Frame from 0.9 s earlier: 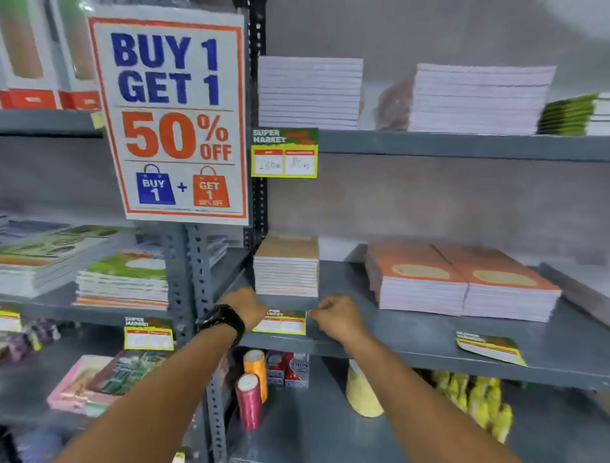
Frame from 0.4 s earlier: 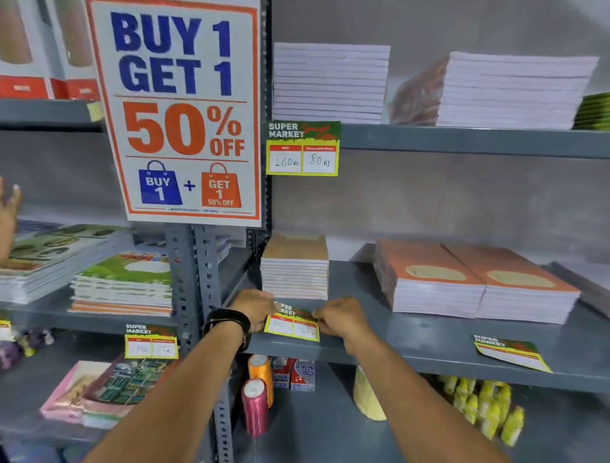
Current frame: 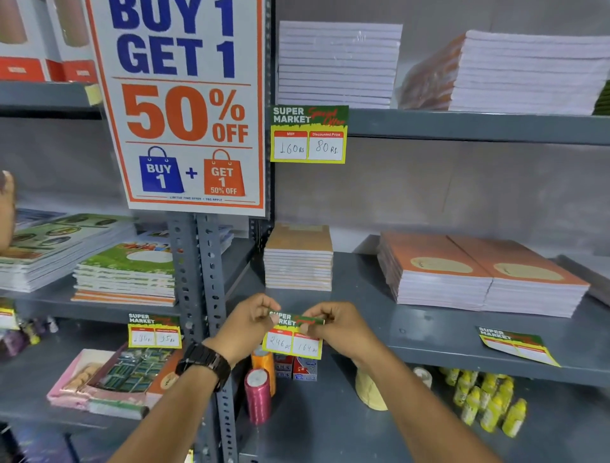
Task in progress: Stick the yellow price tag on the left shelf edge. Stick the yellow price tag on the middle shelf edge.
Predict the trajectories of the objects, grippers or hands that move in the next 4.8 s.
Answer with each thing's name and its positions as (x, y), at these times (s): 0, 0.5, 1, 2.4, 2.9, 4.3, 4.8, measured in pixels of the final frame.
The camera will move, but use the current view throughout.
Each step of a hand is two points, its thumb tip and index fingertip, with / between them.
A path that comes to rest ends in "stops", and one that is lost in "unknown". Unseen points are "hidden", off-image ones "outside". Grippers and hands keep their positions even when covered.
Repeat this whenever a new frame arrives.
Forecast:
yellow and green price tag: (294, 337) (293, 358) (293, 353) (290, 348) (297, 351) stops
yellow and green price tag: (518, 346) (518, 346) (518, 346) (518, 346) (518, 346) (533, 381) (524, 379)
left hand: (277, 319)/(279, 313) (286, 347)/(288, 348) (281, 341)/(278, 341) (277, 340)/(268, 330) (297, 347)/(287, 324) (529, 371)/(532, 369) (515, 370)/(511, 363)
right hand: (302, 330)/(302, 321) (307, 352)/(302, 346) (304, 347)/(307, 346) (302, 339)/(311, 337) (332, 352)/(335, 346) (547, 379)/(549, 378) (541, 378)/(542, 376)

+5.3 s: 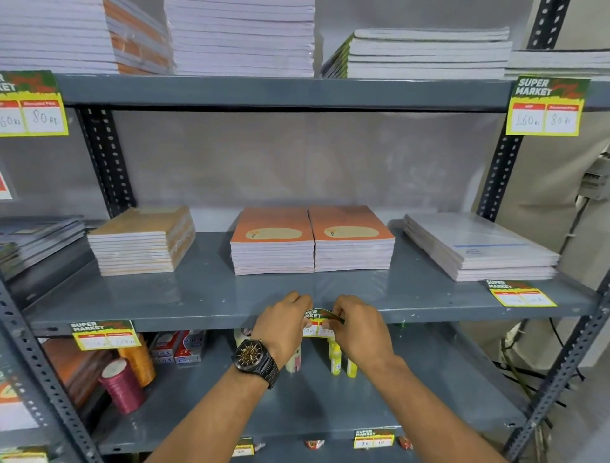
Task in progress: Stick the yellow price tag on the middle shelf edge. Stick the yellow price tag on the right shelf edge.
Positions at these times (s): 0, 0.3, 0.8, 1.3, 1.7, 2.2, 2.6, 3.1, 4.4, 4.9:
yellow and green price tag: (520, 293) (520, 293) (520, 293) (520, 293) (520, 293) (520, 293) (526, 294) (534, 303) (523, 321) (523, 323)
left hand: (306, 317)/(307, 311) (308, 317)/(303, 312) (302, 318)/(299, 304) (300, 320)/(300, 306) (314, 319)/(307, 294) (455, 306)/(455, 294) (514, 286)/(496, 275) (509, 294)/(524, 289) (515, 311)/(508, 310) (524, 316)/(501, 302)
right hand: (330, 321)/(338, 318) (334, 325)/(332, 315) (332, 361)/(312, 326) (348, 366)/(331, 328) (394, 342)/(384, 316) (531, 294)/(537, 278) (528, 290)/(531, 274) (538, 301)/(537, 294) (534, 315)/(538, 311) (536, 315)/(539, 305)

